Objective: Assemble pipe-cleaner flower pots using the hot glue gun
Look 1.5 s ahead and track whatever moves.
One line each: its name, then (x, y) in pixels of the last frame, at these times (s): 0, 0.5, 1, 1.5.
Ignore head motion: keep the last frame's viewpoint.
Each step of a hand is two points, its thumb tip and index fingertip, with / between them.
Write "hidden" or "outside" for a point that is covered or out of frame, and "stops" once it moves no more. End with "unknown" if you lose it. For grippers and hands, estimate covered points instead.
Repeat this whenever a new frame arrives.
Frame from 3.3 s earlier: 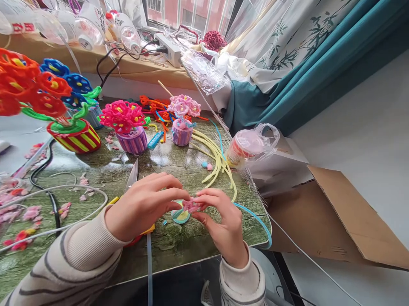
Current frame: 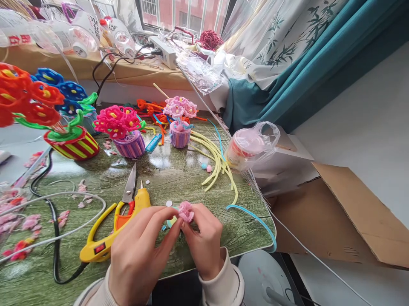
left hand: (174, 218)/(176, 217) (168, 215)/(172, 212) stops

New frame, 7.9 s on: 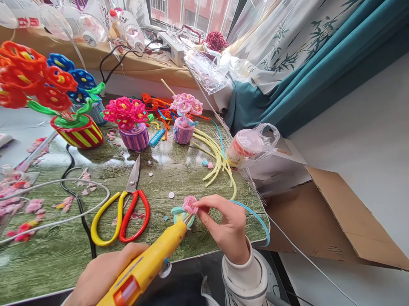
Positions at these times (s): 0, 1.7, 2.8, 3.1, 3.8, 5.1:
pink pipe-cleaner flower with blue and yellow base: (189, 207) (191, 201) (197, 200) (195, 199) (195, 198) (189, 211)
yellow hot glue gun: hidden (145, 230) (162, 217) stops
right hand: (199, 209)/(193, 210) (204, 202)/(196, 204) (202, 207)/(200, 205) (201, 204)/(200, 204) (198, 206)/(202, 195) (189, 209)/(180, 210)

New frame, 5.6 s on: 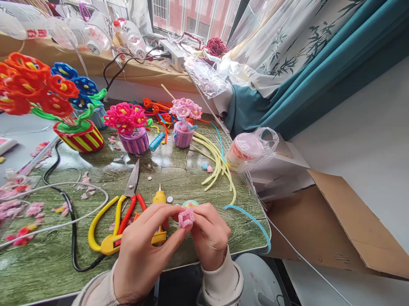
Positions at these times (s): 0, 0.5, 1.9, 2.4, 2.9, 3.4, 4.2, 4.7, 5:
left hand: (184, 221)/(186, 218) (186, 222)/(185, 215) (177, 226)/(179, 213) (172, 224)/(175, 222) (170, 221)/(173, 227) (170, 223)/(174, 225) stops
right hand: (187, 215)/(178, 215) (188, 215)/(181, 216) (186, 224)/(183, 210) (185, 224)/(183, 210) (182, 227)/(181, 212) (183, 230)/(185, 214) (187, 222)/(182, 212) (186, 224)/(183, 217) (188, 225)/(182, 224)

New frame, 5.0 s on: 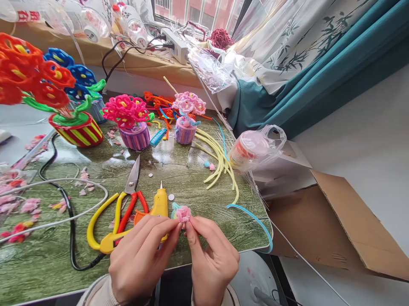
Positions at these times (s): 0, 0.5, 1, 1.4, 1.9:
right hand: (192, 225)/(186, 224) (194, 224)/(187, 226) (192, 225)/(186, 227) (189, 225)/(196, 203) (183, 223)/(183, 207)

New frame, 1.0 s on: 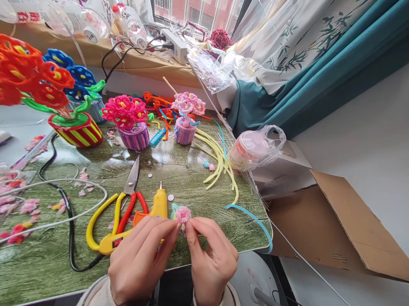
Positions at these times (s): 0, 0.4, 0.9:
right hand: (191, 225)/(184, 228) (188, 225)/(195, 203) (182, 224)/(182, 207)

